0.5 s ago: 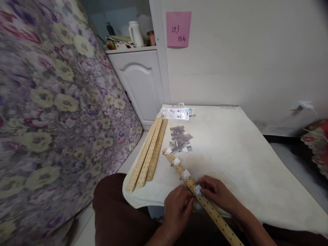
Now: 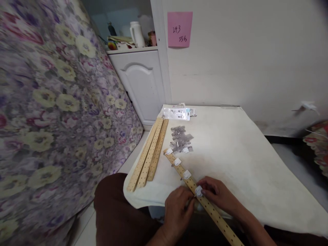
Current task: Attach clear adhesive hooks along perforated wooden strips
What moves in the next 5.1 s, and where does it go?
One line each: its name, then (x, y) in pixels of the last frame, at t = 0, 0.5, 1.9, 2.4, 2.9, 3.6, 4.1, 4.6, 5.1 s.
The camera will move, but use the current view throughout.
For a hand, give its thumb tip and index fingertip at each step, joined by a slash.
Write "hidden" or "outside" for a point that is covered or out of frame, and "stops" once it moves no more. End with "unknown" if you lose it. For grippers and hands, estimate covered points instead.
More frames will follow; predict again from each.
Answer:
white-backed adhesive hook: (186, 150) (186, 150) (187, 150) (219, 197) (216, 208) stops
left hand: (192, 201)/(195, 201) (193, 202)/(194, 200) (182, 204)/(186, 201) (193, 214)/(198, 216) (211, 227)/(219, 224) (210, 211)/(220, 219) (210, 211)/(219, 219) (211, 212)/(220, 219) (207, 209)/(218, 220)
right hand: (202, 191)/(197, 187) (202, 190)/(198, 184) (190, 153)/(189, 149) (224, 201)/(218, 193) (220, 214)/(213, 204) (220, 215)/(213, 204) (220, 215)/(213, 204) (221, 216)/(213, 204) (222, 215)/(214, 200)

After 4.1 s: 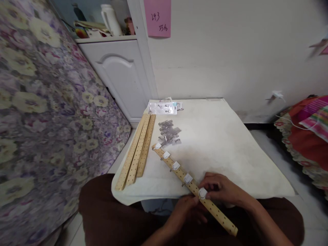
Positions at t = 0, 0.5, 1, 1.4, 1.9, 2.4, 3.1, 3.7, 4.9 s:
white-backed adhesive hook: hidden hidden hidden hidden hidden hidden (198, 169) (212, 180) (226, 210)
left hand: (197, 197)/(206, 202) (197, 197)/(206, 202) (194, 195)/(204, 203) (179, 199)/(181, 203) (157, 137)/(161, 136) (164, 140)/(167, 141) (191, 168)/(197, 168) (198, 189)/(200, 184) (220, 233)/(221, 232)
right hand: (206, 198)/(199, 190) (207, 198)/(199, 190) (207, 198)/(200, 186) (206, 182)/(201, 178) (204, 177)/(200, 174) (205, 175)/(201, 172) (207, 166)/(203, 167) (213, 183)/(209, 174) (229, 205)/(231, 213)

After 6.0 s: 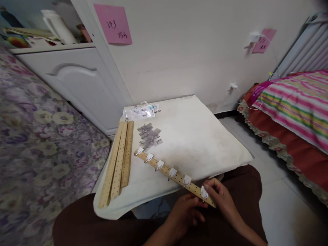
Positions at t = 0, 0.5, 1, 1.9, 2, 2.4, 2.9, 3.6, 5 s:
perforated wooden strip: (174, 176) (174, 176) (174, 176) (174, 176) (174, 177) (174, 177) (174, 177) (172, 178) (201, 118)
white-backed adhesive hook: (204, 193) (204, 192) (204, 192) (204, 193) (204, 193) (205, 193) (217, 128) stops
left hand: (201, 198)/(204, 197) (201, 198)/(205, 197) (201, 197)/(204, 196) (202, 197)/(205, 198) (202, 196)/(205, 197) (202, 197)/(205, 197) (202, 199)/(203, 198) (201, 209)/(202, 203) unknown
right hand: (205, 185)/(206, 191) (210, 183)/(209, 190) (211, 188)/(208, 190) (206, 187)/(209, 194) (206, 187)/(209, 194) (207, 187)/(208, 193) (212, 198)/(212, 204) (210, 201)/(212, 208) (215, 135)/(216, 135)

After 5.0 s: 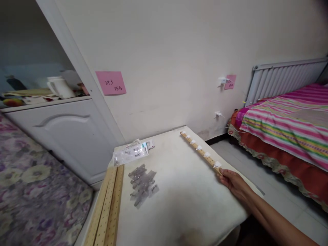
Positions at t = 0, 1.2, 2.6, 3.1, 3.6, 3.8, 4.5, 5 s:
perforated wooden strip: (116, 205) (116, 205) (116, 205) (116, 205) (116, 205) (116, 205) (123, 213) (122, 215)
right hand: (219, 171)/(220, 171) (215, 165)/(218, 164) (220, 167)/(221, 166) (226, 173)/(224, 170) (228, 181)/(228, 179) (229, 182)/(229, 180) (228, 184)/(228, 181) outside/(143, 243)

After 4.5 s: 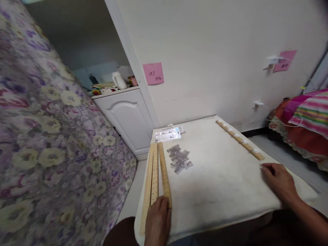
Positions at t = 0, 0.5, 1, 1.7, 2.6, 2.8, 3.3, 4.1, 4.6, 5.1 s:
perforated wooden strip: (165, 173) (165, 172) (177, 181) (208, 192) (213, 190) (211, 189) (212, 190) (219, 192) stops
clear adhesive hook: hidden hidden hidden hidden hidden hidden (188, 162) (180, 184) (178, 188) (178, 188)
left hand: (167, 209)/(169, 200) (171, 202)/(172, 191) (180, 215)/(172, 200) (175, 196)/(166, 185) (176, 187)/(171, 179) (175, 188)/(171, 179) (173, 189)/(168, 180) (182, 191)/(179, 182) (177, 188)/(175, 184) (175, 189)/(176, 187)
right hand: (265, 169)/(264, 167) (186, 193)/(185, 190) (194, 212)/(185, 200) (246, 207)/(239, 198) (254, 200)/(247, 188) (245, 183)/(241, 177) (193, 162)/(189, 161) (185, 184)/(182, 184) (184, 183)/(181, 179) (183, 184)/(179, 184)

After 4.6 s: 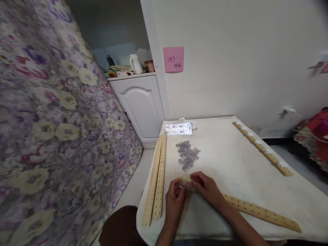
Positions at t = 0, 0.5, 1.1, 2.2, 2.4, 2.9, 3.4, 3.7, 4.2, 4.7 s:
clear adhesive hook: (186, 186) (186, 186) (182, 181) (180, 181) stops
left hand: (185, 186)/(182, 181) (183, 186)/(184, 185) (180, 189)/(182, 190) (179, 188)/(182, 192) (179, 188)/(182, 191) (179, 187)/(182, 191) (179, 188)/(182, 191) (179, 189)/(181, 192) (178, 189)/(179, 191) (179, 189)/(180, 188)
right hand: (194, 182)/(191, 177) (192, 183)/(188, 182) (185, 175)/(179, 175) (182, 175)/(179, 175) (183, 177)/(179, 174) (183, 179)/(180, 175) (182, 179)/(179, 174) (182, 178)/(179, 174) (182, 180)/(180, 174) (182, 180)/(180, 175)

